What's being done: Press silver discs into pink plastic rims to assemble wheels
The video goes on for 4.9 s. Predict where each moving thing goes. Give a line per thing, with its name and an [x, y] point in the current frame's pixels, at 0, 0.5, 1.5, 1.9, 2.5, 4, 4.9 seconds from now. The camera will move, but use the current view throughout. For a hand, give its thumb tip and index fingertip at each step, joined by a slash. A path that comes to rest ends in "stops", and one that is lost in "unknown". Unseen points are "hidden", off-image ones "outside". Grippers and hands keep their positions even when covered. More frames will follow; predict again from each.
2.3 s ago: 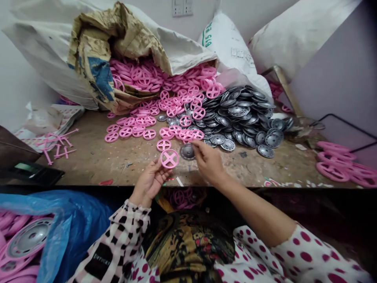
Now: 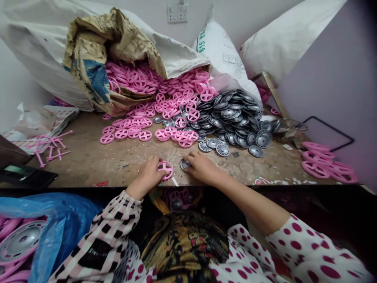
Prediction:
pink plastic rim: [166, 170] [173, 162] hidden hidden hidden hidden hidden
silver disc: [186, 164] [175, 165] hidden hidden hidden hidden hidden
pink plastic rim: hidden hidden hidden [179, 138] [169, 160] [182, 170] [178, 172]
silver disc: [222, 149] [222, 149] [222, 149] [222, 149] hidden [182, 170] [178, 174]
left hand: [166, 170]/[164, 163] [174, 161]/[172, 162] [170, 166]/[168, 165] [168, 168]/[167, 164] [166, 165]/[166, 166] [181, 167]/[176, 166] [175, 169]/[180, 169]
right hand: [186, 168]/[183, 157] [178, 162]/[178, 161] [180, 177]/[175, 169] [183, 144]/[182, 143] [212, 143]/[211, 137] [182, 165]/[181, 162] [177, 169]/[177, 168]

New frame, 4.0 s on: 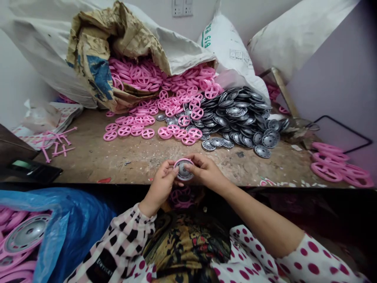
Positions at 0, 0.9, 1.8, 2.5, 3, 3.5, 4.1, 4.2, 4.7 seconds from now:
pink plastic rim: [188, 139] [188, 139] [188, 139] [185, 153] [183, 166] [182, 177] hidden hidden hidden
silver disc: [208, 145] [208, 145] hidden [192, 151] [183, 169] [182, 180] hidden hidden hidden
left hand: [183, 166]/[177, 165] [177, 168]/[182, 168] [178, 154]/[182, 151] [183, 152]/[181, 154] [184, 163]/[179, 163] [185, 181]/[187, 176] [182, 193]/[186, 184] [179, 186]/[183, 181] [179, 142]/[179, 139]
right hand: [184, 164]/[183, 161] [179, 168]/[178, 167] [209, 145]/[207, 145] [194, 150]/[192, 146] [184, 163]/[180, 160] [190, 179]/[189, 173] [213, 142]/[214, 143] [211, 144]/[213, 145] [209, 147]/[213, 141]

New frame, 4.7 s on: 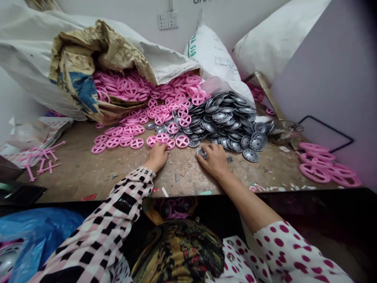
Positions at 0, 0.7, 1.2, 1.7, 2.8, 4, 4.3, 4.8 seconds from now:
pink plastic rim: [168, 144] [163, 174] [164, 189] [168, 192] [169, 192] [174, 205] [175, 210] [182, 209]
silver disc: [202, 153] [193, 158] [164, 192] [168, 195] [170, 195] [174, 208] [174, 212] [182, 212]
left hand: [167, 151]/[168, 148] [161, 172]/[157, 174] [166, 183]/[166, 182] [168, 185]/[167, 185] [170, 186]/[178, 183] [175, 195]/[182, 194] [174, 197]/[181, 199] [171, 195]/[173, 192]
right hand: [198, 155]/[201, 148] [195, 151]/[193, 149] [171, 185]/[169, 174] [170, 185]/[164, 184] [173, 183]/[163, 181] [176, 193]/[167, 187] [176, 200]/[167, 192] [181, 206]/[177, 200]

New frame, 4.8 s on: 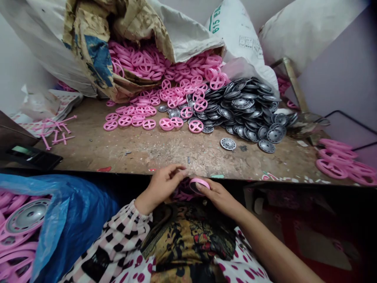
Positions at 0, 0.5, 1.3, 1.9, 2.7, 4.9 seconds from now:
left hand: [187, 172]/[189, 170] [168, 155]/[168, 157] [168, 157]/[169, 158] [169, 157]/[170, 158] [170, 158]/[170, 159] [166, 180]/[158, 173]
right hand: [196, 184]/[189, 179] [191, 194]/[191, 194] [191, 189]/[187, 186] [191, 189]/[187, 181] [193, 178]/[191, 167] [188, 196]/[187, 193]

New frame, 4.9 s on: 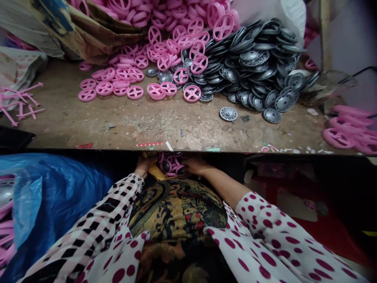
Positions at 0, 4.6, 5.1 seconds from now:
left hand: [158, 157]/[150, 150] [154, 157]/[155, 154] [159, 158]/[160, 156]
right hand: [182, 170]/[180, 168] [180, 151]/[179, 152] unknown

